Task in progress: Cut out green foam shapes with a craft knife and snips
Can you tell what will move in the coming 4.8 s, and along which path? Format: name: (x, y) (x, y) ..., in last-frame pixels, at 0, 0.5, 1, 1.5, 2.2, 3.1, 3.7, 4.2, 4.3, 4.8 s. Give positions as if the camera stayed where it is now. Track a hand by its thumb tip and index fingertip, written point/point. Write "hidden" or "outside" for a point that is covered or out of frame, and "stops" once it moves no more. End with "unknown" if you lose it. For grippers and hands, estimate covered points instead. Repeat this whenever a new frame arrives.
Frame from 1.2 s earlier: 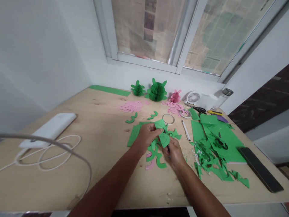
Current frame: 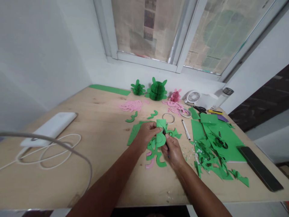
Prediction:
black thread snips: (165, 138) (164, 138) (164, 138) (164, 138) (164, 138) (164, 138) (165, 138) (166, 140) (166, 140) (169, 148)

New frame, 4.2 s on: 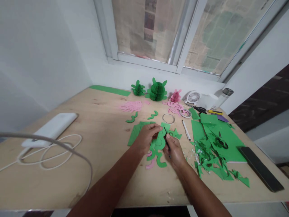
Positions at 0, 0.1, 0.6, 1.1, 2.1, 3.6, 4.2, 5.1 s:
black thread snips: (166, 140) (167, 141) (170, 148) (170, 150) (169, 150) (165, 139) (164, 139) (167, 136)

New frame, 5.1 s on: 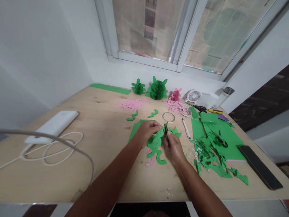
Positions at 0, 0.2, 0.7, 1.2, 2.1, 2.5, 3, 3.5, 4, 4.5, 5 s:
green foam cutout piece: (158, 138) (159, 135) (165, 130) (166, 129) (160, 123) stops
black thread snips: (167, 134) (168, 131) (177, 132) (179, 131) (167, 137) stops
left hand: (163, 127)/(160, 130) (161, 123)/(159, 125) (160, 124)/(156, 124) (168, 132)/(166, 134) (162, 124)/(160, 127) (164, 126)/(162, 129) stops
right hand: (168, 130)/(165, 142) (166, 133)/(164, 138) (170, 130)/(173, 135) (172, 130)/(173, 133) (168, 130)/(161, 137) (168, 130)/(164, 140) (168, 130)/(164, 138) stops

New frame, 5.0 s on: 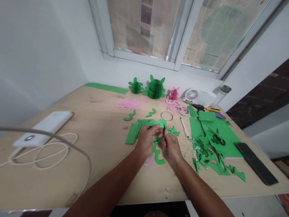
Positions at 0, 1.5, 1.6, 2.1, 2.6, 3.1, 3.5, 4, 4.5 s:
black thread snips: (164, 134) (164, 135) (164, 135) (162, 135) (162, 135) (162, 135) (161, 136) (160, 136) (159, 137)
left hand: (161, 126)/(159, 129) (162, 127)/(161, 134) (162, 127)/(160, 134) (161, 126)/(158, 129) (161, 127)/(158, 129) (160, 128)/(158, 129) (161, 129)/(159, 130) (159, 130)/(156, 131) (157, 133)/(155, 133)
right hand: (166, 129)/(160, 137) (166, 130)/(160, 138) (165, 130)/(160, 138) (164, 131)/(159, 139) (164, 131)/(159, 140) (163, 131)/(158, 140) (163, 132)/(158, 141) (161, 133)/(157, 143) (160, 134)/(156, 145)

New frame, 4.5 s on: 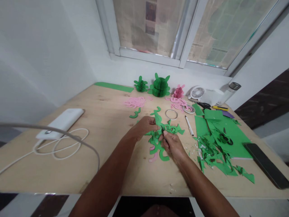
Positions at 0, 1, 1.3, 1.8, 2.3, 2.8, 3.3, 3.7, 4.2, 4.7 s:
green foam cutout piece: (159, 121) (166, 120) (166, 120) (166, 120) (166, 122) (166, 124) (166, 123) (165, 126) (164, 128) (166, 126)
left hand: (161, 130)/(159, 130) (167, 124)/(161, 126) (167, 124)/(162, 126) (167, 124)/(162, 126) (163, 126)/(160, 127) (163, 127)/(161, 129) (164, 126)/(161, 129) (162, 128)/(160, 130) (162, 128)/(159, 130) (165, 126)/(162, 129)

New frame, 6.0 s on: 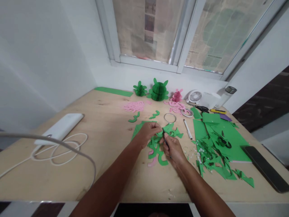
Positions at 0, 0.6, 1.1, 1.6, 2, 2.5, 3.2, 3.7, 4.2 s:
green foam cutout piece: (166, 130) (165, 127) (168, 133) (169, 135) (168, 135) (166, 130) (170, 129) (166, 124) (165, 123)
black thread snips: (164, 137) (167, 137) (179, 132) (182, 130) (179, 131) (177, 130) (181, 130) (177, 132) (168, 131)
left hand: (163, 130)/(160, 133) (164, 130)/(160, 129) (169, 134)/(164, 133) (163, 128)/(159, 132) (167, 129)/(165, 134) stops
right hand: (164, 133)/(161, 143) (168, 131)/(162, 139) (172, 130)/(174, 135) (175, 130)/(180, 137) (172, 132)/(177, 138) (171, 131)/(171, 136) (174, 130)/(176, 133) (180, 129)/(173, 134) (170, 131)/(167, 141)

